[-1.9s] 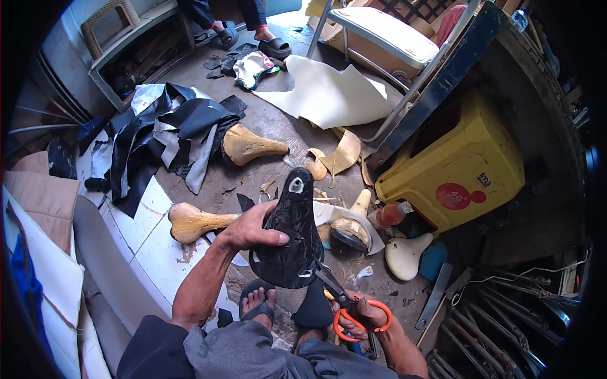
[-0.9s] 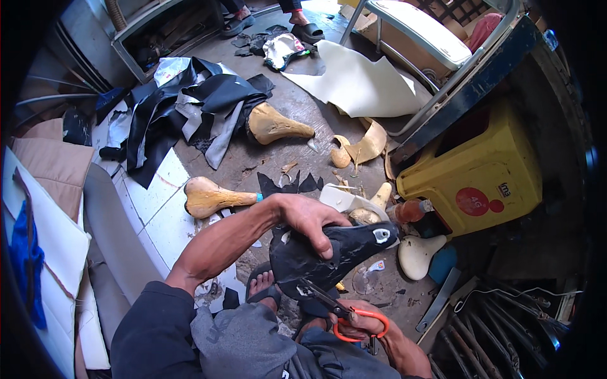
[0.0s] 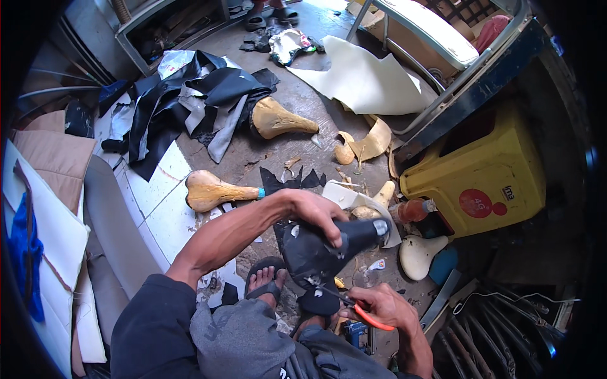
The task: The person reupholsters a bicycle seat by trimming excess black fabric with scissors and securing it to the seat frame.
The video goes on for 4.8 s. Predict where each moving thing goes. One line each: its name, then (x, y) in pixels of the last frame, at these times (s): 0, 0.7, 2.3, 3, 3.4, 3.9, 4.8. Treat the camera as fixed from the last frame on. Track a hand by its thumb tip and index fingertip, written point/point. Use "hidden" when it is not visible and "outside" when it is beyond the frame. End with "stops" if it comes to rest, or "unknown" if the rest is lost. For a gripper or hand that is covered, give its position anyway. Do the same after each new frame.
orange-handled scissors: (355, 305) (369, 289) (345, 285) (355, 287) (343, 285) (381, 292) (377, 309)
black fabric-wrapped saddle base with white holes: (324, 248) (314, 201) (331, 204) (329, 204) (331, 214) (318, 193) (328, 186)
left hand: (332, 247)/(338, 240) (316, 206)/(321, 183) (339, 204)/(334, 194) (335, 200)/(328, 194) (339, 215)/(328, 207) (314, 191)/(321, 178) (326, 198)/(309, 195)
right hand: (342, 315)/(348, 301) (352, 298)/(361, 277) (337, 298)/(344, 278) (342, 302)/(351, 282) (331, 299)/(344, 289) (369, 296)/(382, 287) (323, 235)/(330, 229)

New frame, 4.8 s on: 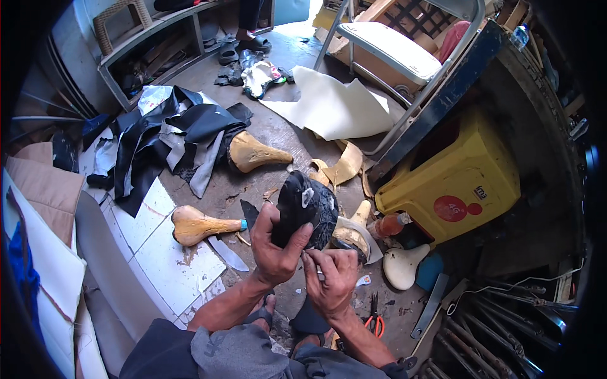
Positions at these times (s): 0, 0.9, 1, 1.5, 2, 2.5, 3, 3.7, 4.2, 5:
black fabric-wrapped saddle base with white holes: (306, 212) (286, 208) (287, 208) (294, 207) (295, 211) (326, 223) (356, 233) (337, 249) (353, 246) (358, 245)
smooth black saddle top pad: (309, 318) (308, 314) (308, 313) (316, 293) (342, 318) (387, 267) (388, 265) (375, 272) (354, 281) (363, 278)
left hand: (305, 224)/(290, 223) (276, 206)/(277, 197) (277, 207)/(278, 198) (286, 216)/(282, 209) (284, 214)/(285, 210) (321, 234)/(311, 235) (346, 258)/(336, 247) (335, 268)/(319, 255) (340, 258)/(333, 253) (345, 256)/(339, 254)
right hand: (307, 258)/(312, 251) (309, 308)/(327, 281) (311, 306)/(329, 280) (313, 294)/(323, 256) (355, 301)/(335, 263) (406, 247)/(424, 200) (416, 255)/(432, 210) (394, 241)/(406, 218) (373, 245)/(387, 224) (384, 241)/(388, 226)

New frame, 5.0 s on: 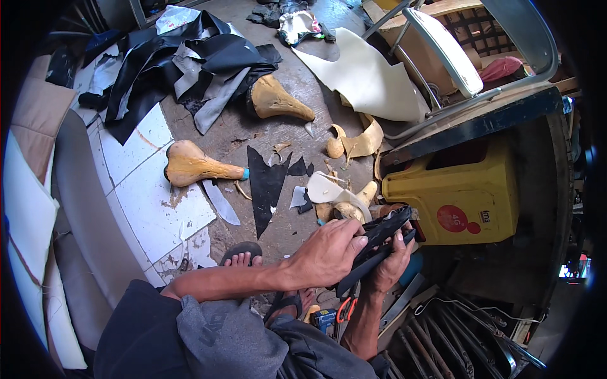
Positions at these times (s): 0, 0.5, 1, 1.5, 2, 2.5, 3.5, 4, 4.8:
black fabric-wrapped saddle base with white holes: (379, 232) (349, 228) (344, 224) (347, 237) (354, 232) (359, 241) (362, 242) (358, 231) (270, 163)
smooth black saddle top pad: (370, 264) (354, 259) (345, 243) (344, 255) (347, 257) (353, 271) (357, 270) (355, 259) (286, 175)
left hand: (364, 240)/(356, 235) (349, 242)/(332, 226) (340, 227)/(327, 204) (335, 258)/(349, 248) (342, 262)/(347, 255) (352, 275)/(360, 260) (352, 272)/(350, 265) (354, 259)/(354, 252) (272, 181)/(269, 179)
right hand: (398, 233)/(402, 218) (371, 232)/(368, 218) (348, 222)/(350, 210) (368, 227)/(369, 217) (378, 227)/(374, 220) (382, 234)/(375, 226) (388, 237)/(380, 225) (384, 229)/(380, 216) outside

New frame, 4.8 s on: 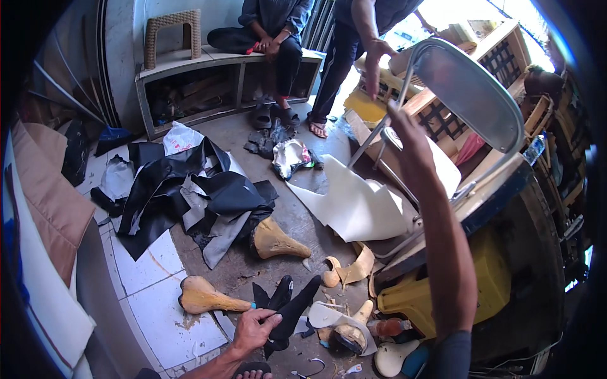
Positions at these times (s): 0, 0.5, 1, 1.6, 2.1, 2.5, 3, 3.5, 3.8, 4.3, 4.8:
black fabric-wrapped saddle base with white holes: (278, 303) (275, 286) (290, 283) (352, 328) (367, 317) (367, 322) (365, 327) (357, 326) (355, 327) (348, 325) (341, 343)
smooth black saddle top pad: (292, 313) (288, 289) (305, 283) (381, 338) (352, 362) (343, 368) (342, 369) (329, 369) (325, 371) (325, 372) (371, 355)
left hand: (281, 319)/(278, 315) (273, 298)/(274, 301) (291, 293)/(291, 298) (346, 335)/(343, 318) (364, 333)/(358, 320) (351, 322)/(349, 327) (339, 317)/(346, 332) (331, 319)/(333, 333) (328, 313)/(331, 330) (317, 307)/(319, 330) (334, 330)/(332, 322)
right hand: (393, 108)/(392, 112) (376, 62)/(376, 74) (349, 301)/(354, 269) (393, 340)/(377, 321) (343, 364)/(363, 331) (336, 370)/(357, 336) (336, 371)/(355, 337) (323, 374)/(345, 339) (320, 375)/(338, 339) outside/(336, 341) (373, 359)/(385, 323)

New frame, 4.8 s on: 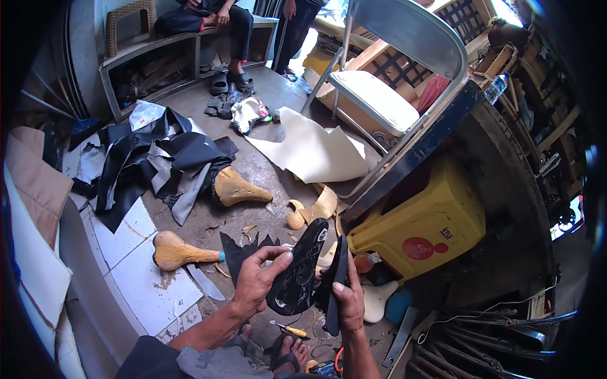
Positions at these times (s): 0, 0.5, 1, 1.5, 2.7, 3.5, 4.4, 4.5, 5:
black fabric-wrapped saddle base with white holes: (299, 271) (308, 279) (314, 270) (316, 268) (321, 292) (261, 266) (261, 267) (256, 266) (246, 272)
smooth black saddle top pad: (334, 284) (333, 284) (335, 281) (327, 284) (296, 300) (253, 281) (252, 282) (247, 281) (240, 286)
left hand: (288, 255)/(287, 251) (302, 271)/(304, 262) (311, 274)/(309, 262) (313, 278)/(307, 263) (290, 272)/(300, 268) (192, 235)/(215, 247) (191, 237)/(214, 249) (186, 236)/(210, 248) (167, 250)/(196, 260)
right hand: (335, 286)/(344, 250) (331, 283)/(346, 249) (331, 283)/(349, 250) (326, 282)/(347, 250) (314, 306)/(330, 267) (287, 306)/(306, 295) (291, 305)/(303, 298) (291, 306)/(301, 300) (284, 302)/(294, 291)

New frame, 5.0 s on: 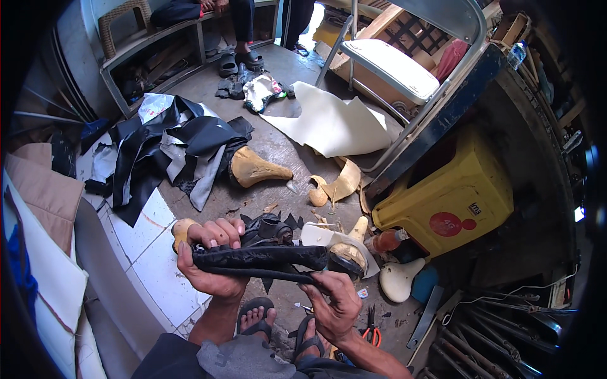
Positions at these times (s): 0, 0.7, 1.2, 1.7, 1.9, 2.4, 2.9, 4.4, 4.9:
black fabric-wrapped saddle base with white holes: (264, 258) (270, 267) (273, 275) (270, 266) (281, 257) (329, 267) (330, 267) (322, 264) (324, 261)
smooth black saddle top pad: (258, 274) (266, 280) (271, 286) (270, 281) (278, 278) (323, 287) (327, 289) (321, 286) (323, 285)
left hand: (178, 242)/(210, 249) (187, 254)/(217, 257) (188, 271)/(221, 271) (192, 256)/(220, 261) (203, 253)/(224, 262) (324, 302)/(324, 248) (324, 292)/(317, 255) (319, 291)/(307, 256) (320, 288)/(309, 254)
right hand: (306, 287)/(316, 275) (320, 287)/(328, 281) (321, 288)/(333, 284) (313, 286)/(335, 257) (322, 276)/(336, 253) (336, 289)/(352, 265) (345, 288)/(354, 281) (340, 289)/(344, 275) (343, 287)/(350, 276)

